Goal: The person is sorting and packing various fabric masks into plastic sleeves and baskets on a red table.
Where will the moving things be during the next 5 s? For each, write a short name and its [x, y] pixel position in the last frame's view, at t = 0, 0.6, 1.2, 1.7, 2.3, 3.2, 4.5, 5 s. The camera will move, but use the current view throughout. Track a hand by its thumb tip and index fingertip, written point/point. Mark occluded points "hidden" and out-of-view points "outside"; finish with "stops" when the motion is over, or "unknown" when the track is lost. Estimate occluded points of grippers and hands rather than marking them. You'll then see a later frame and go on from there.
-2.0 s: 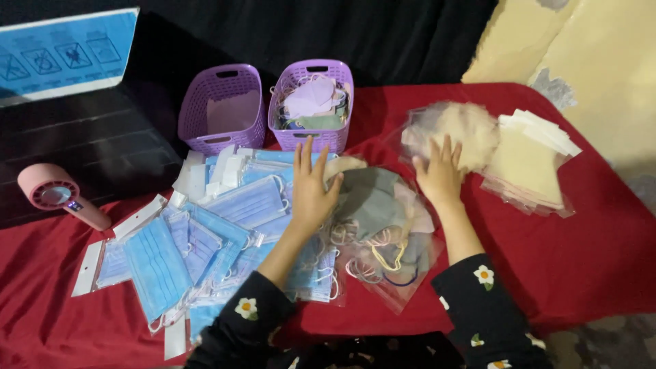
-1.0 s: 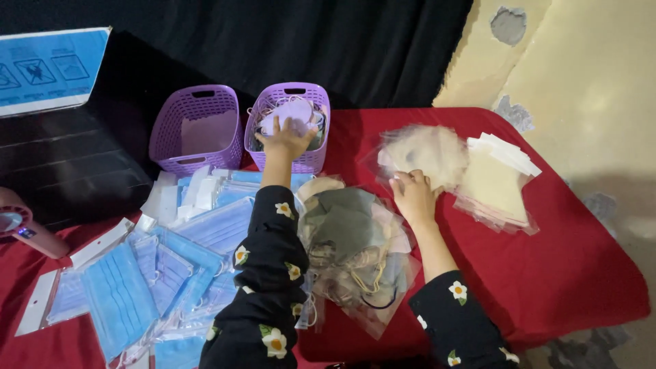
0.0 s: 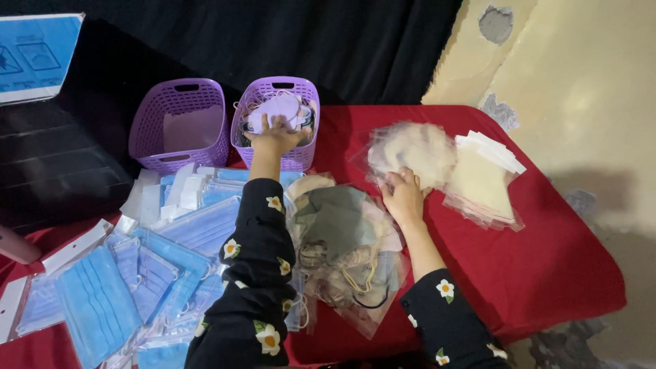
lavender fabric mask: [277, 111] [293, 104] [325, 227] [335, 224] [324, 229] [322, 227] [335, 195] [330, 203]
clear plastic sleeve: hidden hidden hidden [344, 167] [319, 166] [298, 170] [279, 155] [299, 163]
left hand: [309, 126]/[288, 122] [287, 127]/[284, 105] [328, 211]/[326, 187] [349, 232]/[332, 192] [319, 197]/[296, 174] [306, 189]/[282, 170] [289, 182]/[262, 169] [307, 189]/[282, 169]
right hand: [382, 185]/[387, 177] [385, 176]/[392, 169] [398, 186]/[401, 182] [347, 190]/[351, 186] [332, 200]/[331, 190] [330, 228]/[348, 213] [350, 181]/[355, 179] [340, 186]/[342, 185]

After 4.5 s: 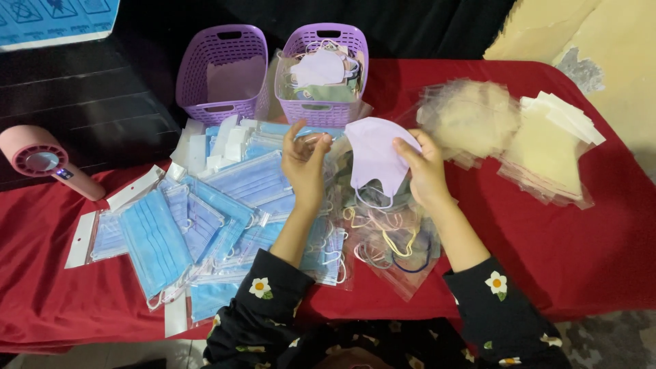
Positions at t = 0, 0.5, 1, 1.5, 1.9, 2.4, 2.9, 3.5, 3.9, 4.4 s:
lavender fabric mask: [377, 152] [371, 160] [358, 152] [359, 150] [360, 151] [360, 148] [366, 144] [360, 150] [375, 140] [363, 147]
clear plastic sleeve: [320, 107] [340, 116] [341, 120] [346, 121] [348, 122] [357, 123] [367, 123] [363, 122] [378, 121] [367, 126]
left hand: [329, 136]/[302, 121] [348, 144]/[322, 122] [336, 143]/[311, 124] [346, 144]/[319, 120] [351, 146]/[323, 120] [355, 149]/[341, 125] [374, 163]/[370, 171] [364, 145]/[360, 141] [380, 171]/[377, 156] [360, 148]/[355, 140]
right hand: [393, 138]/[399, 136] [382, 143]/[385, 142] [367, 159]/[369, 159] [374, 152]/[368, 161] [375, 155]/[370, 160] [380, 148]/[376, 156] [389, 143]/[383, 139] [379, 154]/[370, 144] [397, 143]/[387, 134] [382, 149]/[372, 141]

